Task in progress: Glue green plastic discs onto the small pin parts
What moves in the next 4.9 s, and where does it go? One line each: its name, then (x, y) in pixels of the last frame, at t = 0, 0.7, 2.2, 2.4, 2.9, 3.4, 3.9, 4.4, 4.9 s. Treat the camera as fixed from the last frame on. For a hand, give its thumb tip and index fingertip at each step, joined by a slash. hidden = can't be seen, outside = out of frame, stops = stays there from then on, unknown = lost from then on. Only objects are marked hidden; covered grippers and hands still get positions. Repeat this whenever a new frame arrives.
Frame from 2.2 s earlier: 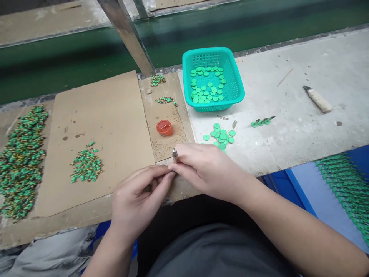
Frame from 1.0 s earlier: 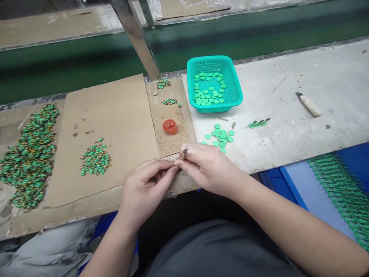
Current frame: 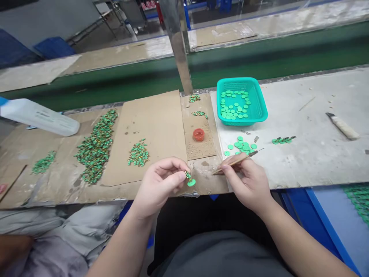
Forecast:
thin wooden glue applicator: (235, 161) (232, 163) (328, 212) (328, 214) (329, 210) (309, 218) (270, 200) (251, 155) (226, 109)
green plastic disc: (191, 183) (183, 215) hidden hidden (271, 141) stops
small green and gold pin part: (188, 175) (179, 203) hidden hidden (272, 138) stops
green plastic disc: hidden hidden hidden hidden hidden hidden (198, 175) (195, 172) (199, 167)
left hand: (191, 173)/(186, 174) (182, 205)/(176, 198) (278, 133)/(266, 136) (281, 133)/(267, 135) (253, 132)/(248, 133) (250, 144)/(245, 146) (193, 180)/(195, 179) (191, 171)/(195, 172) (194, 170)/(202, 165)
right hand: (224, 166)/(223, 169) (222, 168)/(224, 175) (321, 209)/(315, 215) (320, 211)/(315, 217) (324, 209)/(317, 217) (306, 218)/(304, 230) (270, 197)/(258, 191) (242, 147)/(231, 137) (212, 111)/(209, 120)

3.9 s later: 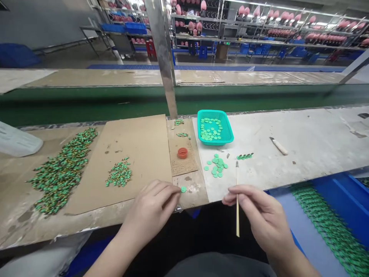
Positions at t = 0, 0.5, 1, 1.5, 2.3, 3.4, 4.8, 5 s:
thin wooden glue applicator: (238, 199) (223, 166) (205, 134) (197, 139) (195, 140) (196, 185) (197, 162) (198, 137)
left hand: (179, 194)/(181, 194) (177, 186)/(181, 187) (180, 185)/(187, 180) (178, 196)/(185, 192) (181, 195)/(185, 190) (181, 202)/(187, 194) stops
right hand: (238, 197)/(230, 194) (217, 161)/(209, 154) (195, 135)/(193, 142) (184, 141)/(187, 151) (182, 144)/(184, 152) (188, 181)/(184, 184) (190, 164)/(185, 164) (184, 143)/(186, 150)

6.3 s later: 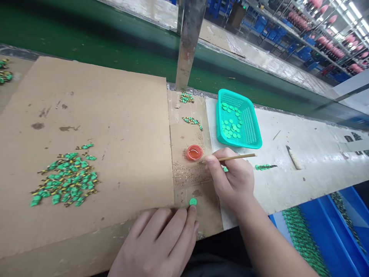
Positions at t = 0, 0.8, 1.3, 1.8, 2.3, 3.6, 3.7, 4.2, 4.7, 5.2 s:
thin wooden glue applicator: (228, 158) (244, 236) (245, 235) (246, 237) (214, 209) (242, 222) (245, 223) outside (244, 237) (234, 196)
small green and gold pin part: hidden hidden hidden hidden hidden hidden hidden hidden (199, 258) (197, 203)
left hand: (189, 228)/(193, 216) (188, 236)/(195, 220) (187, 236)/(195, 220) (189, 234)/(196, 219) (188, 226)/(193, 220) outside outside unknown
right hand: (208, 155)/(208, 169) (217, 217)/(205, 219) (215, 215)/(205, 220) (220, 218)/(209, 218) (208, 210)/(197, 215) (221, 234)/(221, 224) (223, 236)/(223, 227) outside (221, 243)/(218, 249) (228, 207)/(217, 188)

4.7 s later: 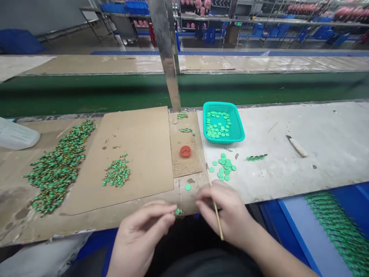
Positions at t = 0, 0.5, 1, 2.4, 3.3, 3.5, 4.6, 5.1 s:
thin wooden glue applicator: (215, 205) (209, 177) (223, 165) (194, 165) (202, 166) (204, 163) (227, 165) (227, 182)
green plastic disc: (188, 187) (188, 187) (188, 187) (187, 188) (186, 186) (186, 186) (187, 186) (183, 212)
small green and gold pin part: (179, 212) (184, 183) (187, 185) (191, 183) (191, 183) (191, 183) (190, 184) (181, 204)
left hand: (174, 217)/(174, 216) (179, 186)/(183, 186) (182, 187)/(186, 185) (184, 188)/(190, 187) (186, 187)/(190, 188) (185, 188)/(189, 187) (185, 186)/(188, 187) (180, 197)/(180, 201)
right hand: (196, 206)/(195, 210) (208, 186)/(193, 170) (213, 177)/(211, 166) (191, 175)/(193, 182) (194, 174)/(195, 181) (196, 175)/(199, 181) (208, 174)/(207, 179) (216, 188)/(212, 182)

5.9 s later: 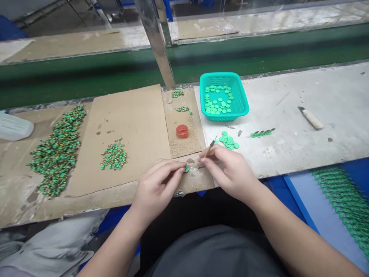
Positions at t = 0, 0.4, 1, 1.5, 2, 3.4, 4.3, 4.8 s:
thin wooden glue applicator: (207, 152) (207, 155) (201, 155) (194, 155) (198, 159) (235, 166) (231, 176) (264, 204)
green plastic disc: (186, 169) (188, 170) (189, 170) (189, 170) (188, 170) (183, 178) outside (254, 144)
small green and gold pin part: (186, 166) (188, 167) hidden hidden hidden (177, 174) hidden (233, 174)
left hand: (181, 169)/(186, 168) (183, 171)/(188, 169) (182, 172)/(188, 170) (182, 171)/(186, 171) (183, 170)/(188, 171) (177, 170)/(178, 173) unknown
right hand: (203, 160)/(203, 165) (197, 161)/(202, 167) (190, 161)/(196, 167) (188, 160)/(192, 168) (189, 165)/(196, 174) (227, 162)/(230, 169) (226, 174)/(225, 176) (258, 203)/(258, 211)

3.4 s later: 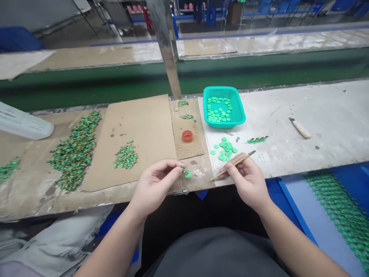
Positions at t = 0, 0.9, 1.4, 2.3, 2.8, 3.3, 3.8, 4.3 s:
thin wooden glue applicator: (234, 165) (229, 174) (258, 200) (285, 197) (279, 209) (255, 159) (227, 139) (200, 121)
green plastic disc: (189, 175) (201, 244) (250, 147) (246, 140) stops
small green and gold pin part: (184, 171) (196, 235) (231, 169) (247, 138) stops
left hand: (184, 167)/(184, 170) (207, 228)/(192, 214) (251, 143)/(244, 145) (225, 154)/(230, 158) (201, 162)/(204, 165) (181, 168)/(191, 165) (179, 168)/(188, 163) (184, 179)/(191, 174)
right hand: (227, 162)/(229, 169) (225, 171)/(225, 175) (252, 198)/(253, 206) (286, 194)/(268, 182) (274, 196)/(263, 183) (244, 157)/(234, 160) (216, 136)/(206, 129) (186, 123)/(190, 134)

